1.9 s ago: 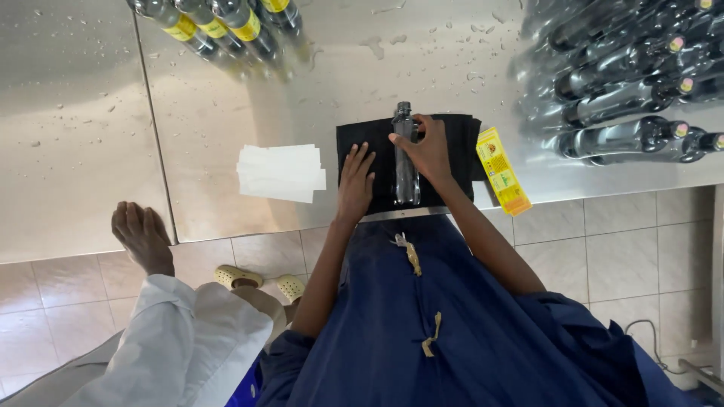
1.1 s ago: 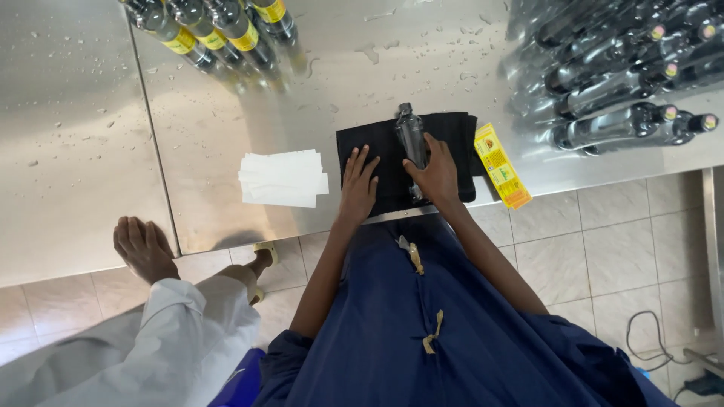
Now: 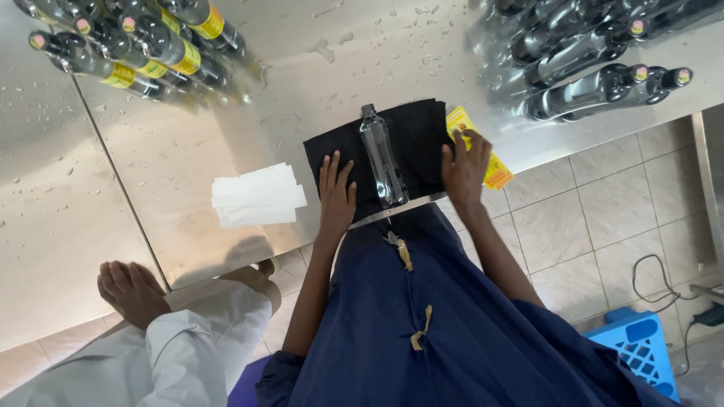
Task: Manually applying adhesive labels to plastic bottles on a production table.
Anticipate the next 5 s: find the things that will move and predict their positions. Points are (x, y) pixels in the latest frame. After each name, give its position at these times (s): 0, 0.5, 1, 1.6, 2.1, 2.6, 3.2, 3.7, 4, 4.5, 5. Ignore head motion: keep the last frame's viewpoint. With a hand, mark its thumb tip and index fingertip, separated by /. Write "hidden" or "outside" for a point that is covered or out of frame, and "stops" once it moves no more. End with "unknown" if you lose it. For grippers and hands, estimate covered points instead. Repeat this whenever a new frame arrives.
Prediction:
yellow adhesive label: (478, 148) (474, 150) (429, 176) (409, 186) (401, 161) (407, 165) (447, 139) (381, 170) (382, 171) (383, 158) (384, 156)
white label backing paper: hidden hidden hidden (360, 168) (406, 193) (374, 191) (258, 195) stops
left hand: (353, 180)/(352, 161) (361, 174)/(362, 157) (395, 173)/(388, 159) (339, 168)/(327, 157) (369, 182)/(361, 164) (369, 188)/(381, 172) (234, 197)/(210, 195) (367, 190)/(354, 170) (361, 180)/(357, 172) (366, 160)/(361, 168) (366, 159)/(361, 163)
right hand: (440, 145)/(451, 131) (477, 149)/(477, 146) (404, 180)/(409, 159) (419, 195)/(423, 184) (435, 156)/(431, 152) (384, 189)/(380, 182) (474, 143)/(469, 141) (385, 202)/(383, 190) (399, 171)/(390, 183) (394, 153)/(402, 157) (396, 151)/(401, 151)

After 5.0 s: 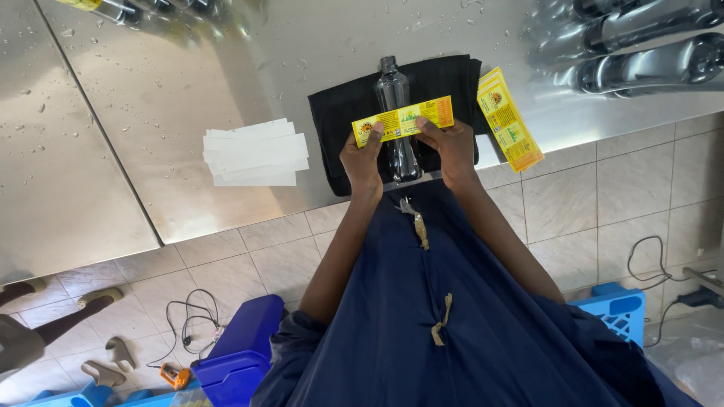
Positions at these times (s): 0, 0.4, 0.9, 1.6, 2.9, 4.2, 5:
dark plastic bottle: (397, 119) (397, 119) (397, 119) (397, 119) (423, 114) (342, 172) (291, 193)
yellow adhesive label: (403, 121) (404, 122) (404, 123) (404, 124) (421, 131) (382, 168) (358, 161)
left hand: (382, 125)/(375, 127) (384, 126)/(377, 128) (384, 128)/(378, 130) (384, 129)/(377, 133) (402, 130)/(390, 108) (300, 206)/(337, 142) (330, 164)/(283, 152)
right hand: (418, 118)/(423, 117) (420, 119)/(423, 119) (419, 122)/(423, 123) (419, 123)/(423, 121) (389, 166)/(400, 125) (370, 199)/(368, 165) (361, 205)/(349, 185)

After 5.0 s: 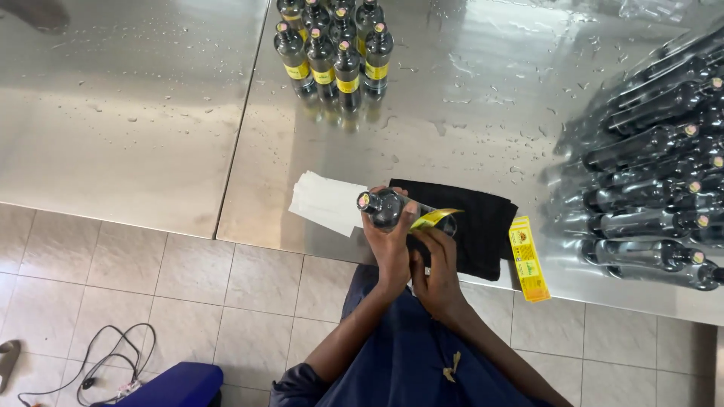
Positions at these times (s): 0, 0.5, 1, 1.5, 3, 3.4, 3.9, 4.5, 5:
dark plastic bottle: (387, 211) (394, 226) (394, 233) (355, 131) (369, 85) stops
dark plastic bottle: hidden hidden hidden hidden (618, 191) (461, 215) (437, 214) (449, 213) (449, 214)
yellow adhesive label: (428, 219) (419, 209) (415, 248) hidden (368, 95) stops
left hand: (420, 205)/(387, 189) (424, 223)/(392, 199) (411, 238)/(400, 205) (380, 134)/(357, 115) (422, 216)/(422, 199) (425, 220)/(429, 210) (414, 224)/(420, 209) (418, 227)/(426, 211) (409, 236)/(418, 226)
right hand: (417, 251)/(417, 231) (425, 238)/(421, 217) (403, 255)/(408, 215) (466, 283)/(478, 261) (597, 204)/(686, 200) (445, 195)/(470, 181) (430, 230)/(447, 219) (451, 231)/(465, 220) (510, 264)/(517, 256)

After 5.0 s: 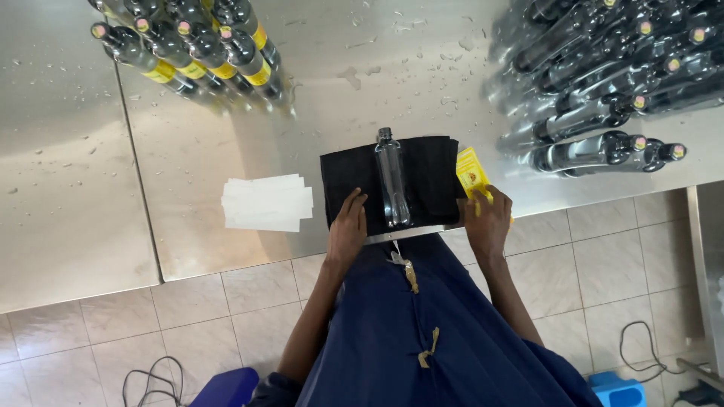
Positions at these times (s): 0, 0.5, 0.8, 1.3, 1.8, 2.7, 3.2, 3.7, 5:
yellow adhesive label: (477, 183) (410, 202) (400, 224) (401, 204) (386, 215) (379, 217) (437, 174) (393, 178) (396, 173)
white label backing paper: hidden hidden hidden (379, 206) (379, 230) (368, 220) (279, 191) (267, 200) (267, 200)
left hand: (363, 210)/(368, 197) (387, 195)/(381, 180) (384, 204)/(377, 191) (358, 203)/(354, 190) (375, 213)/(357, 184) (350, 213)/(368, 217) (237, 191)/(232, 190) (401, 211)/(393, 191) (386, 174)/(379, 180)
right hand: (471, 201)/(476, 192) (413, 203)/(415, 184) (387, 213)/(385, 198) (415, 208)/(409, 200) (393, 208)/(390, 202) (384, 213)/(376, 205) (461, 180)/(458, 182) (408, 202)/(401, 189) (406, 168)/(412, 171)

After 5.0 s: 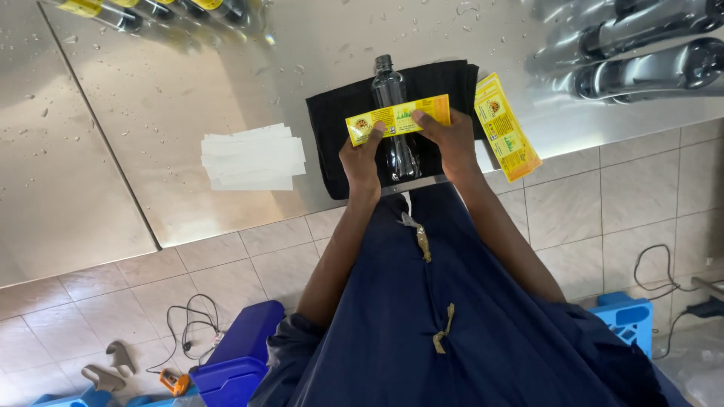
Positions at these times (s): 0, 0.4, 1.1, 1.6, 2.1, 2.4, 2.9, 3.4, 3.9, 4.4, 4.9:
dark plastic bottle: (395, 119) (395, 119) (395, 119) (395, 119) (395, 119) (395, 119) (395, 119) (411, 112) (360, 141) (339, 158) (323, 181)
yellow adhesive label: (398, 119) (398, 115) (399, 116) (399, 117) (397, 118) (397, 119) (388, 144) (401, 152) (365, 194) (358, 208) (344, 221)
left hand: (385, 124)/(377, 130) (384, 122)/(377, 126) (386, 127)/(378, 126) (386, 128)/(378, 125) (385, 128)/(376, 123) (384, 127)/(377, 130) (384, 137)/(373, 137) (363, 152)/(317, 124) (336, 160)/(344, 141) (326, 176)/(319, 135) (322, 194)/(294, 137)
right hand: (409, 113)/(417, 114) (410, 111)/(417, 109) (412, 113)/(419, 111) (412, 114)/(418, 111) (410, 114)/(417, 112) (408, 115)/(414, 114) (411, 140)/(420, 128) (382, 172)/(406, 138) (361, 181)/(383, 145) (356, 210)/(368, 157) (366, 218)/(367, 173)

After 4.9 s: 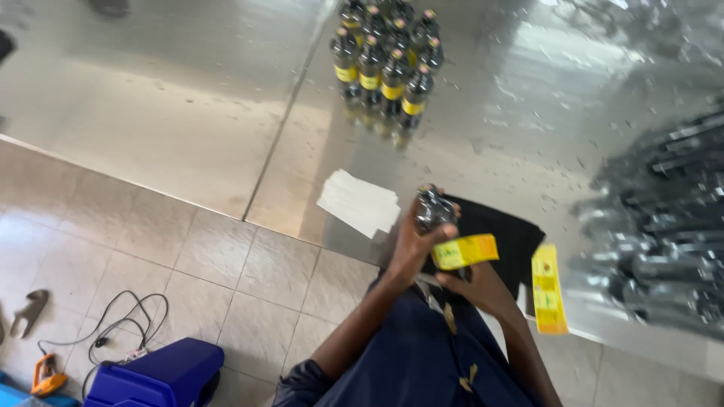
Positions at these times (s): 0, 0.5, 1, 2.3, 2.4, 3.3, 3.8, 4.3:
dark plastic bottle: (441, 230) (425, 220) (445, 231) (334, 91) (335, 89) (349, 90) stops
dark plastic bottle: hidden hidden hidden hidden hidden (522, 234) (475, 238) (472, 237)
yellow adhesive label: (464, 251) (464, 227) (475, 252) (347, 103) (343, 98) (354, 93) stops
left hand: (455, 229)/(444, 193) (457, 217)/(424, 194) (480, 242)/(456, 207) (349, 83)/(307, 79) (350, 101)/(312, 91) (471, 226)/(475, 215) (466, 244)/(463, 226) (447, 252)/(458, 232)
right hand: (438, 281)/(447, 253) (455, 254)/(455, 239) (470, 246)/(461, 225) (700, 224)/outside (688, 203)/outside (529, 219)/(559, 217) (476, 214)/(497, 215) (467, 254)/(485, 244)

